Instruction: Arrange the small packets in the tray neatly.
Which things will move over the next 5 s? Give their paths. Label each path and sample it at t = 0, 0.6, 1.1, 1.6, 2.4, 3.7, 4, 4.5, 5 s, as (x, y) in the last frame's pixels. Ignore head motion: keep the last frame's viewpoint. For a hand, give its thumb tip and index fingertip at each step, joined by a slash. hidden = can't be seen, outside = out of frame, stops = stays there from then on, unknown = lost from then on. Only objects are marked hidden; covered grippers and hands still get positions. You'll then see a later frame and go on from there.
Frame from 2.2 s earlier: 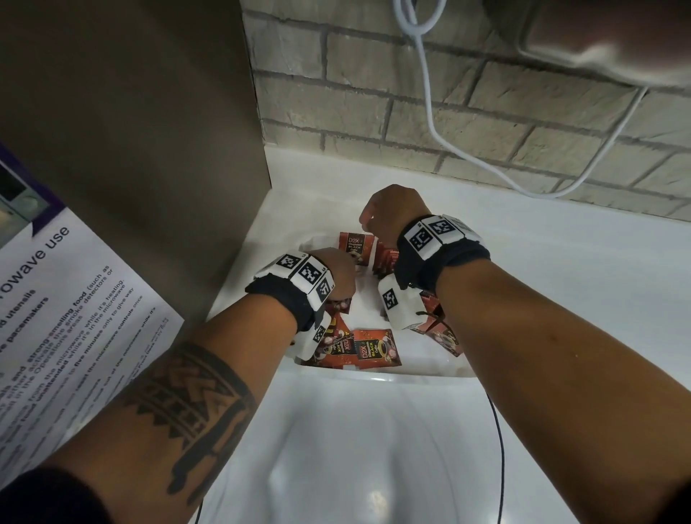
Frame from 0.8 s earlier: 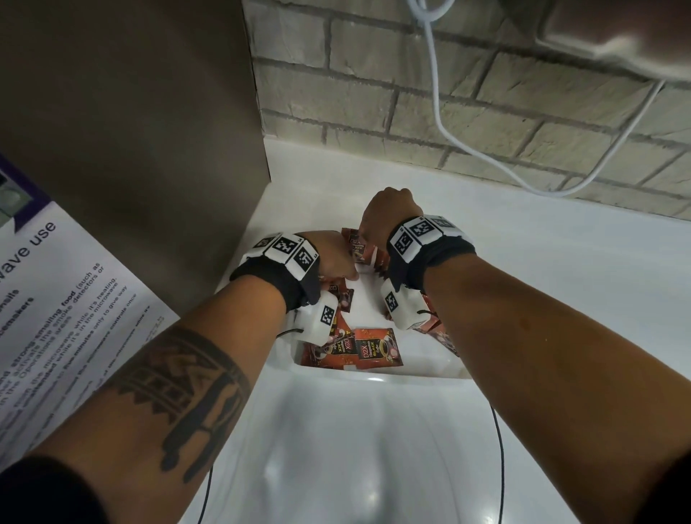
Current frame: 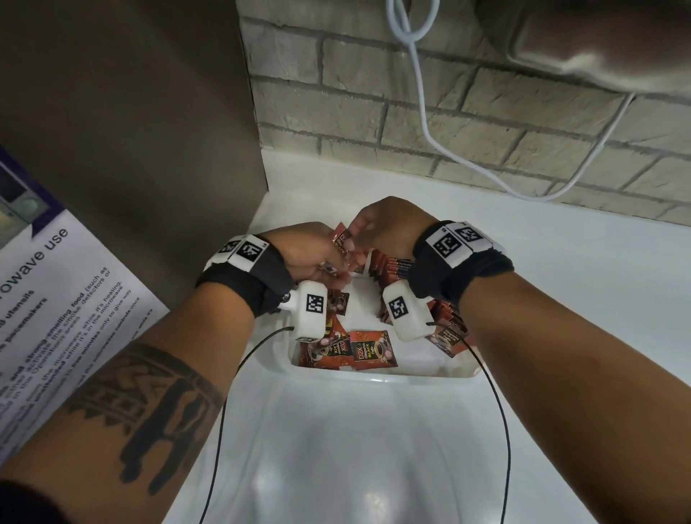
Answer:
orange coffee packet: (341, 239) (355, 228) (353, 253) (355, 255) stops
bunch of orange coffee packets: (353, 348) (353, 348) (353, 348) (353, 348) (344, 346) (333, 340) (321, 335) (337, 331) (341, 328)
left hand: (345, 270)/(357, 263) (351, 264)/(330, 256) unknown
right hand: (351, 242)/(350, 241) (367, 209)/(363, 208) (362, 236)/(370, 234) (362, 236)/(359, 233) (373, 335)/(368, 338) (360, 353)/(355, 328) (333, 353)/(341, 308) (330, 364)/(343, 313) (341, 358)/(344, 312)

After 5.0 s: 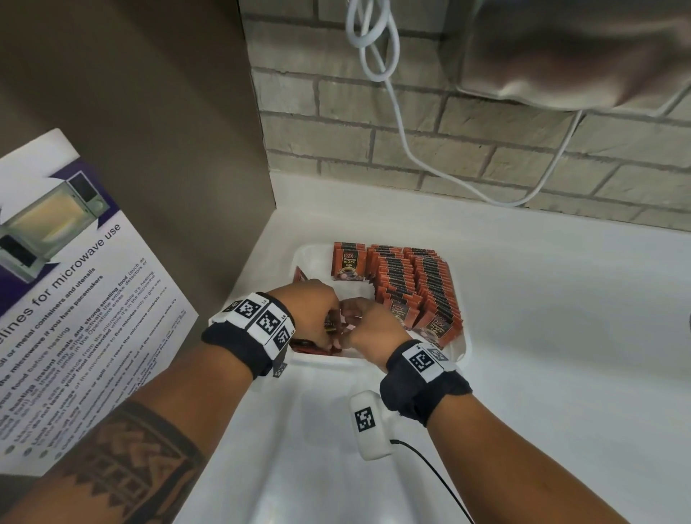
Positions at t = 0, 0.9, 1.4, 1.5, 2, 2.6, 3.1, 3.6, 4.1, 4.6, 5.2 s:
bunch of orange coffee packets: (338, 322) (321, 290) (314, 276) (314, 276) (342, 270) (375, 265) (384, 262) (366, 260) (372, 265) (371, 271) (367, 273)
left hand: (330, 346)/(331, 330) (308, 287)/(300, 280) (301, 272)/(286, 277) (303, 269)/(289, 274) (323, 267)/(327, 268) (386, 271)/(393, 269) (372, 243)/(382, 227) (378, 238)/(386, 229) (376, 252)/(382, 235) (387, 261)/(379, 241) (379, 277)/(381, 251)
right hand: (337, 347)/(341, 308) (335, 340)/(333, 318) (331, 333)/(331, 311) (331, 332)/(332, 312) (346, 261)/(363, 249) (381, 271)/(386, 270) (404, 261)/(407, 268) (376, 267)/(384, 273) (382, 275)/(411, 249) (387, 270)/(398, 249) (379, 306)/(381, 283)

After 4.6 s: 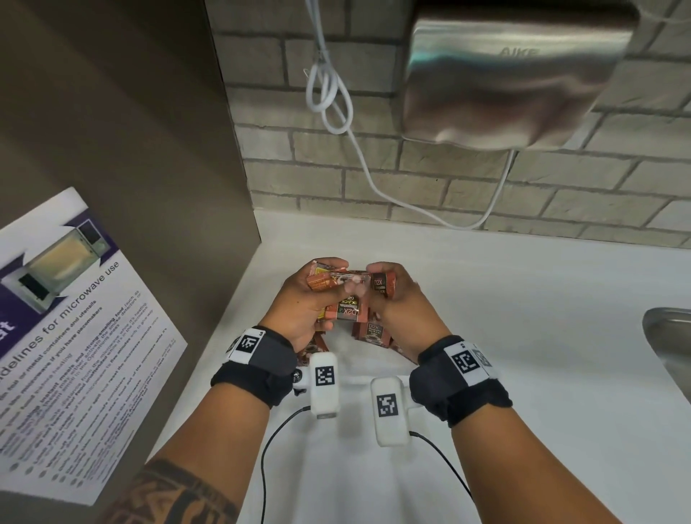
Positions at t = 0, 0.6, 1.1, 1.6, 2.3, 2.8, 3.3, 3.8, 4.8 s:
bunch of orange coffee packets: (343, 293) (341, 295) (333, 286) (353, 296) (356, 286) (361, 293) (356, 294) (356, 289) (361, 287)
left hand: (354, 282)/(347, 265) (349, 296)/(349, 274) (355, 294)/(350, 274) (347, 272)/(353, 282) (357, 272)/(356, 262) (382, 295)/(377, 285) (364, 298)/(364, 276) (385, 314)/(373, 278) (373, 298)/(367, 268)
right hand: (354, 290)/(365, 271) (350, 323)/(352, 303) (367, 305)/(356, 297) (370, 287)/(371, 279) (362, 293)/(376, 274) (365, 271)/(376, 258) (377, 273)/(375, 264) (359, 280)/(366, 269) (352, 317)/(349, 303)

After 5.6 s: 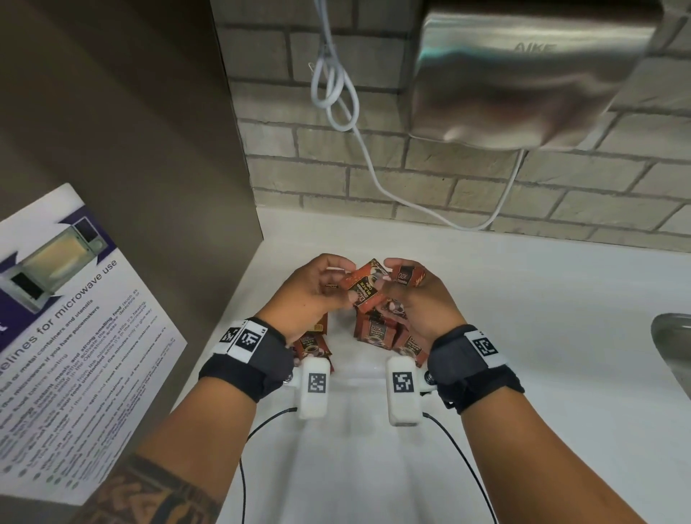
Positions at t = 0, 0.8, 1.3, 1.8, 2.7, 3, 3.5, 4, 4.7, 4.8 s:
bunch of orange coffee packets: (370, 287) (369, 317) (351, 276) (335, 265) (320, 320) hidden hidden hidden (309, 274) (308, 271)
orange coffee packet: hidden hidden hidden hidden (342, 263) (336, 286) (330, 286) (331, 286) hidden hidden
left hand: (359, 296)/(354, 270) (377, 339)/(405, 283) (370, 307)/(350, 222) (348, 250)/(358, 241) (304, 315)/(321, 310) (315, 325)/(324, 317) (323, 321)/(334, 300) (323, 321)/(331, 311) (330, 285)/(329, 280) (330, 283)/(332, 275)
right hand: (377, 281)/(383, 266) (353, 303)/(341, 290) (353, 284)/(347, 281) (359, 245)/(365, 234) (353, 253)/(352, 252) (346, 270)/(347, 275) (343, 273)/(346, 272) (343, 274)/(342, 274) (323, 271)/(328, 266) (325, 266)/(330, 263)

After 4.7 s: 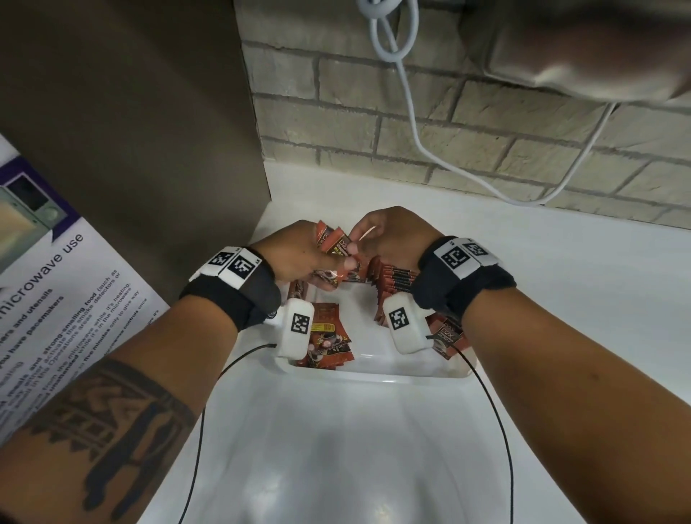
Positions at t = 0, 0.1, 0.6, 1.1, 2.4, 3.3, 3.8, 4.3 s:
bunch of orange coffee packets: (329, 251) (329, 247) hidden hidden (335, 259) hidden hidden (325, 289)
orange coffee packet: (339, 244) (340, 241) (353, 265) (348, 262) hidden hidden hidden hidden
orange coffee packet: hidden hidden hidden hidden (348, 253) (350, 262) stops
left hand: (355, 265)/(352, 258) (355, 264)/(357, 252) (337, 295)/(313, 301) (354, 302)/(335, 300) (358, 283)/(359, 269) unknown
right hand: (347, 247)/(352, 241) (350, 242)/(355, 238) (365, 245)/(364, 250) (363, 246)/(367, 244) (362, 242)/(359, 242) (364, 248)/(366, 246) (366, 253)/(362, 257) (359, 250)/(360, 249)

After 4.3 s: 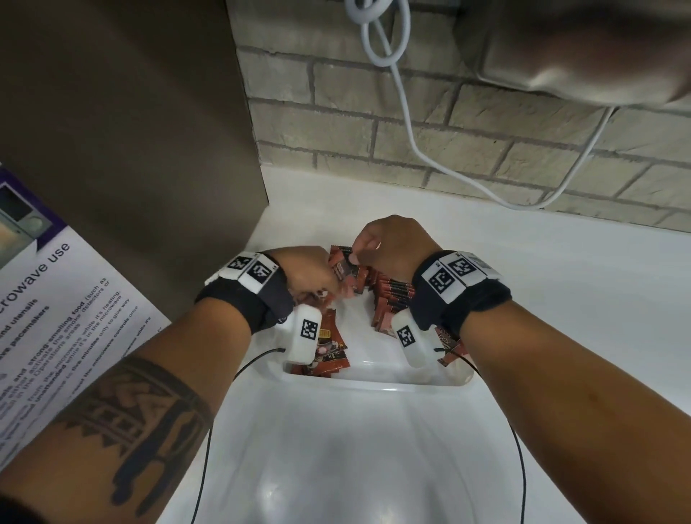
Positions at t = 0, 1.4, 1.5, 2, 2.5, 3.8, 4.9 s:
left hand: (342, 299)/(343, 298) (354, 313)/(346, 312) (355, 313)/(346, 311) (354, 314)/(344, 313) (358, 316)/(345, 316) (330, 289)/(309, 290) (352, 307)/(351, 302)
right hand: (354, 255)/(356, 254) (362, 260)/(368, 268) (360, 263)/(360, 264) (367, 262)/(360, 263) (370, 266)/(365, 264) (365, 254)/(360, 255) (359, 270)/(356, 269)

